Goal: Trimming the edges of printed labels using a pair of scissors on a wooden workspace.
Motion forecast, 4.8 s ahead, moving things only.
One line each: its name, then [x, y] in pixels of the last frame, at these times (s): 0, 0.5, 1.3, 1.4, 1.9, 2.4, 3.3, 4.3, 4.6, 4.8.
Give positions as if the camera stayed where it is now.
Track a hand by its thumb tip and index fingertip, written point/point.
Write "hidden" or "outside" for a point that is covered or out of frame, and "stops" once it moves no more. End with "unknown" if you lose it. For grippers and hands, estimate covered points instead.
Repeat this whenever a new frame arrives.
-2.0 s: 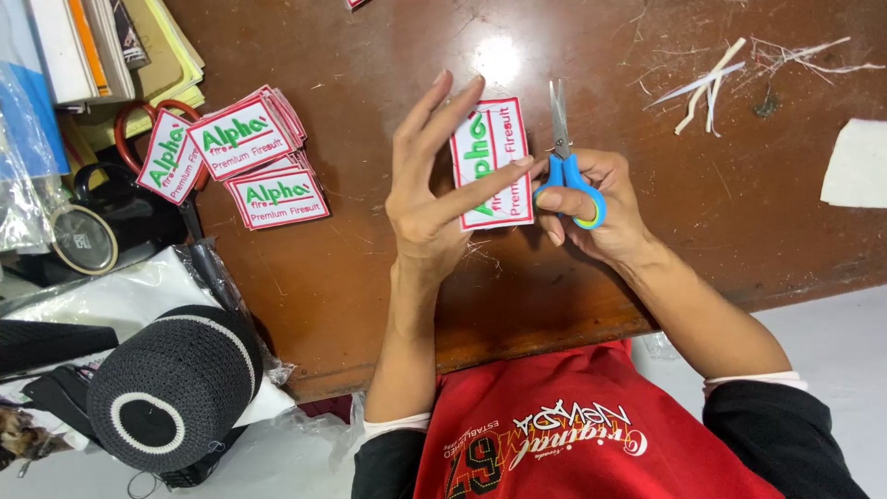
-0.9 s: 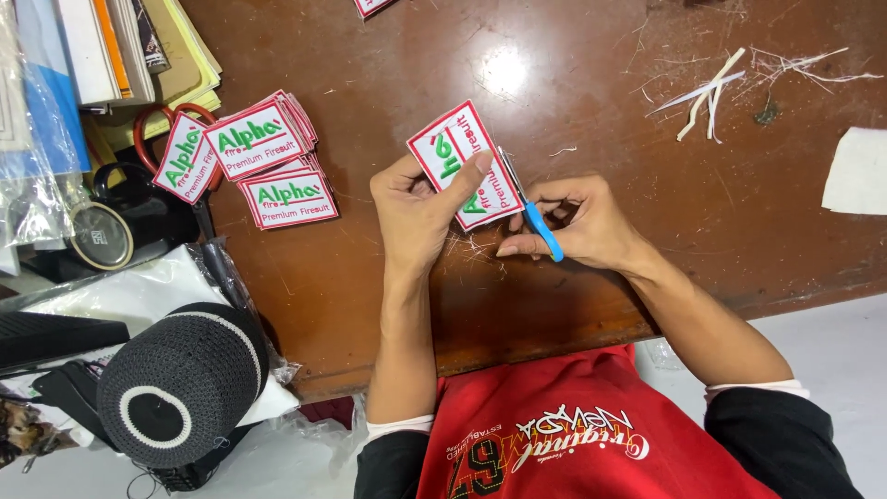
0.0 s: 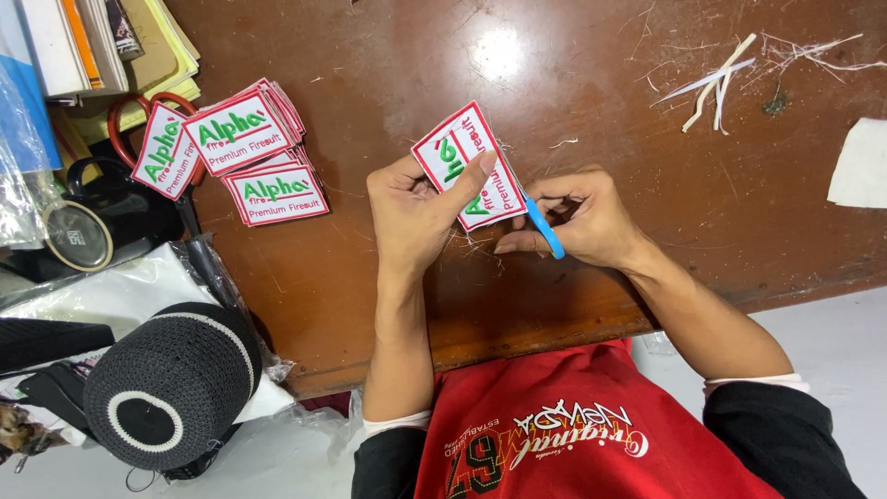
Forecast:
red-bordered white Alpha label: [468, 166] [470, 165] [469, 163] [469, 163] [467, 163] [470, 166] [475, 170] [476, 172] [462, 164] [449, 158]
blue-handled scissors: [529, 204] [530, 204] [528, 204] [528, 204] [527, 201] [529, 201] [530, 200] [529, 201] [530, 183] [536, 176]
left hand: [488, 166]/[471, 154] [489, 164]/[473, 152] [486, 163]/[473, 152] [485, 163]/[472, 154] [483, 162]/[470, 150] [486, 165]/[473, 153] [482, 161]/[473, 153] [483, 164]/[473, 155] [471, 152]/[463, 146] [458, 148]/[449, 140]
right hand: [502, 246]/[517, 230] [501, 238]/[520, 225] [494, 239]/[516, 226] [492, 237]/[516, 226] [491, 234]/[516, 226] [494, 234]/[515, 225] [495, 234]/[516, 224] [493, 234]/[515, 225] [495, 228]/[514, 216] [501, 221]/[516, 211]

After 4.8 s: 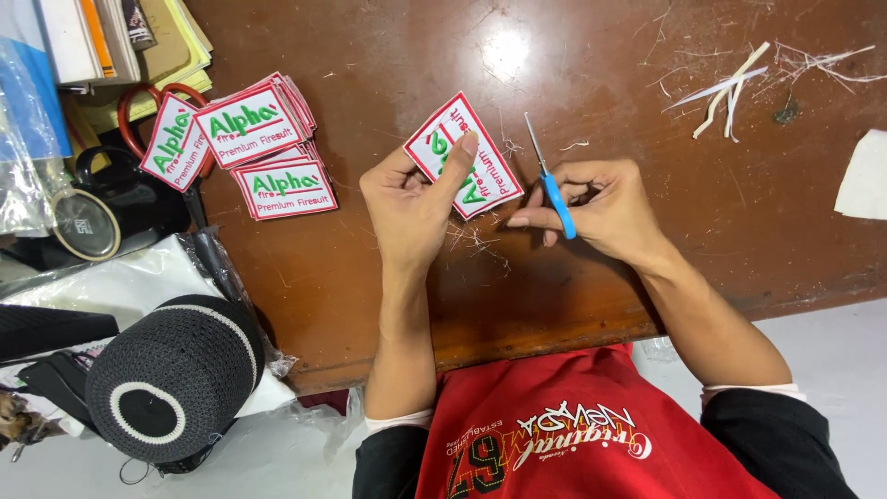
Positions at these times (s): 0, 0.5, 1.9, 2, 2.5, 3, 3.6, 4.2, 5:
red-bordered white Alpha label: [463, 157] [475, 162] [454, 148] [453, 146] [456, 135] [465, 139] stops
blue-handled scissors: [549, 177] [539, 206] [552, 177] [549, 177] [534, 197] stops
left hand: [472, 147]/[462, 138] [494, 160]/[476, 142] [471, 142]/[455, 128] [492, 150]/[465, 125] [499, 164]/[467, 134] [502, 155]/[475, 134] stops
right hand: [512, 221]/[527, 211] [509, 255]/[521, 236] [517, 221]/[533, 212] [515, 223]/[532, 213] [509, 249]/[523, 231] [509, 241]/[524, 226] [511, 240]/[527, 231] [508, 238]/[530, 231] [504, 244]/[524, 233]

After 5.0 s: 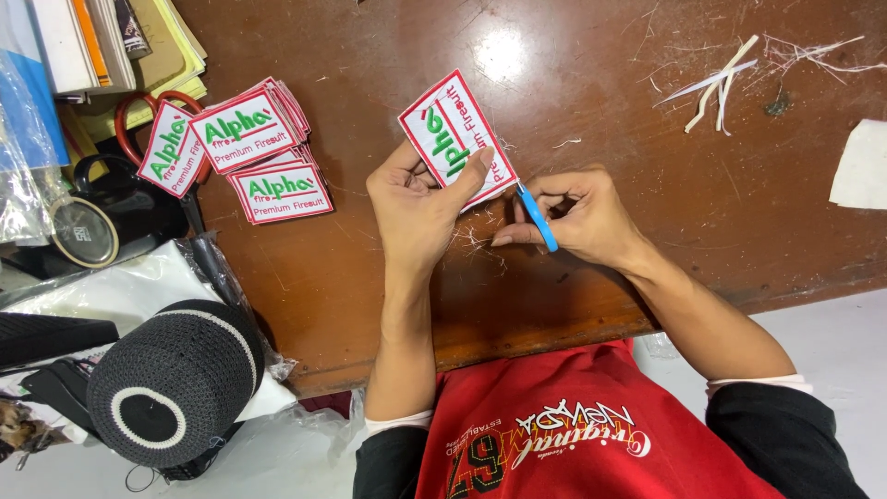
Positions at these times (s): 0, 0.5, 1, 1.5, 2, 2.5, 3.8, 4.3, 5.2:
red-bordered white Alpha label: [457, 141] [455, 142] [459, 143] [452, 139] [435, 123] [432, 123] [437, 124] [474, 152] [528, 209]
blue-handled scissors: [524, 193] [523, 192] [523, 191] [542, 168] [533, 189] [529, 195] [549, 172] [603, 128] [632, 123]
left hand: [496, 155]/[466, 132] [495, 155]/[465, 132] [497, 156]/[468, 131] [491, 152]/[460, 129] [486, 158]/[450, 128] [489, 160]/[450, 125] [492, 159]/[456, 130] [495, 169]/[498, 146] [542, 211]/[523, 264]
right hand: [498, 241]/[519, 230] [499, 241]/[520, 230] [497, 238]/[517, 227] [505, 210]/[524, 203] [506, 247]/[516, 225] [507, 250]/[514, 230] [500, 219]/[516, 201] [547, 163]/[566, 148] [588, 167]/[582, 155]

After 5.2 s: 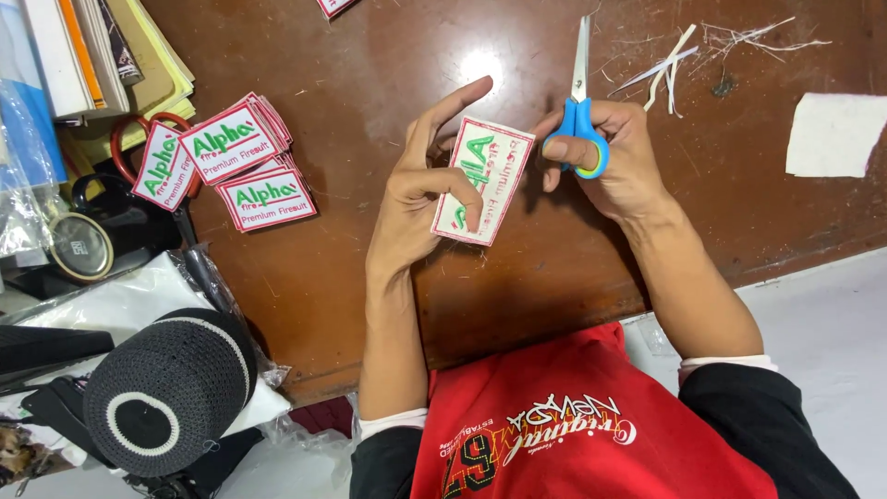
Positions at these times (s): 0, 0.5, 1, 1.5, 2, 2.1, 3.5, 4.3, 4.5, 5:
red-bordered white Alpha label: [484, 182] [487, 186] [511, 113] [435, 75] [443, 99] [444, 102] [445, 112] stops
blue-handled scissors: [578, 103] [566, 113] [616, 91] [542, 139] [522, 154] stops
left hand: [497, 184]/[483, 233] [500, 191]/[493, 222] [548, 169]/[535, 143] [494, 68]/[480, 66] [510, 108]/[485, 96] [509, 113]/[483, 98] [510, 131]/[482, 100] [516, 126]/[486, 101] [516, 126]/[485, 101] [510, 129]/[479, 105]
right hand: [542, 146]/[538, 138] [531, 155]/[533, 160] [566, 110]/[572, 126] [502, 187]/[514, 162] [498, 200]/[505, 176] [497, 199]/[504, 175] [496, 196]/[510, 174] [499, 192]/[515, 174] [499, 193]/[516, 175] [496, 199]/[511, 176]

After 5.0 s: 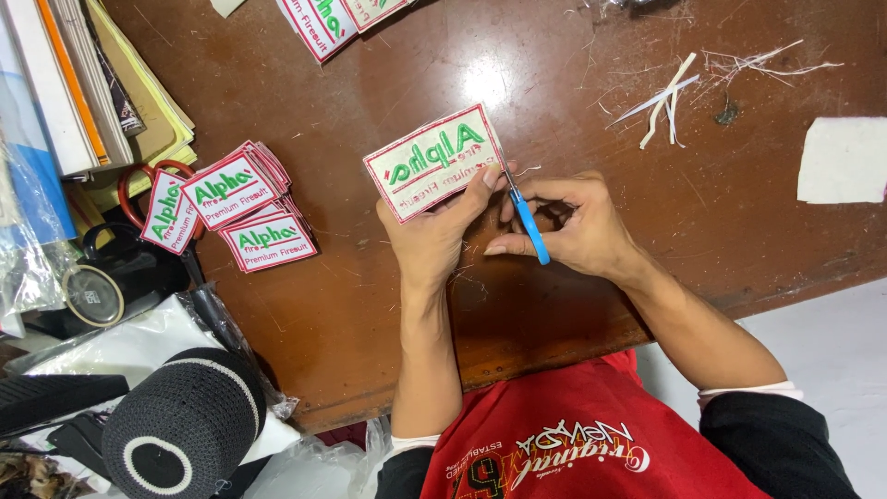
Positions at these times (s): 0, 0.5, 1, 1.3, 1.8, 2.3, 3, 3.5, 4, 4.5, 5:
left hand: [501, 176]/[470, 150] [505, 175]/[473, 147] [503, 176]/[472, 148] [497, 169]/[467, 143] [502, 169]/[471, 145] [501, 173]/[469, 148] [498, 176]/[465, 152] [497, 170]/[468, 148] [503, 168]/[479, 150] [504, 166]/[478, 150] [496, 155]/[476, 153]

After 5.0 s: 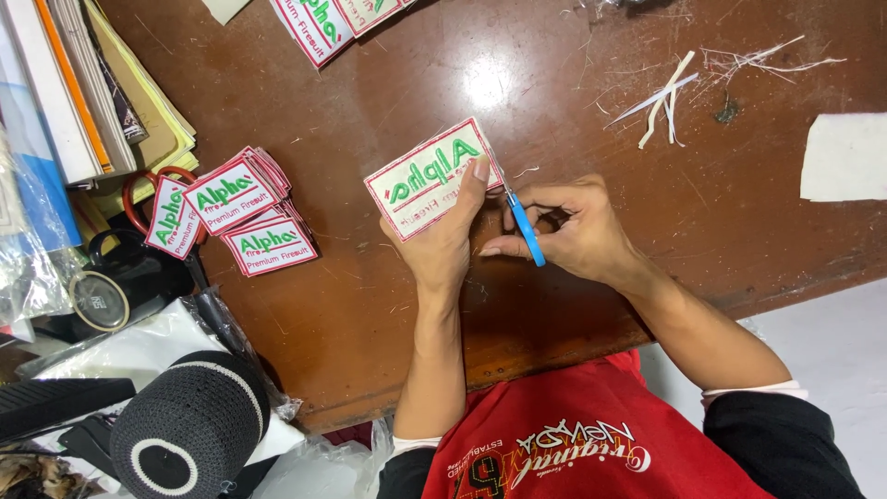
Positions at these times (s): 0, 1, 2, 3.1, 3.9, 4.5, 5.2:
red-bordered white Alpha label: [434, 177] [441, 178] [443, 183] [450, 183] [455, 181] [459, 181] [453, 187]
left hand: [491, 159]/[470, 157] [498, 162]/[478, 154] [497, 165]/[471, 158] [502, 160]/[487, 165] [506, 163]/[491, 178] [510, 161]/[494, 175] [502, 159]/[489, 180]

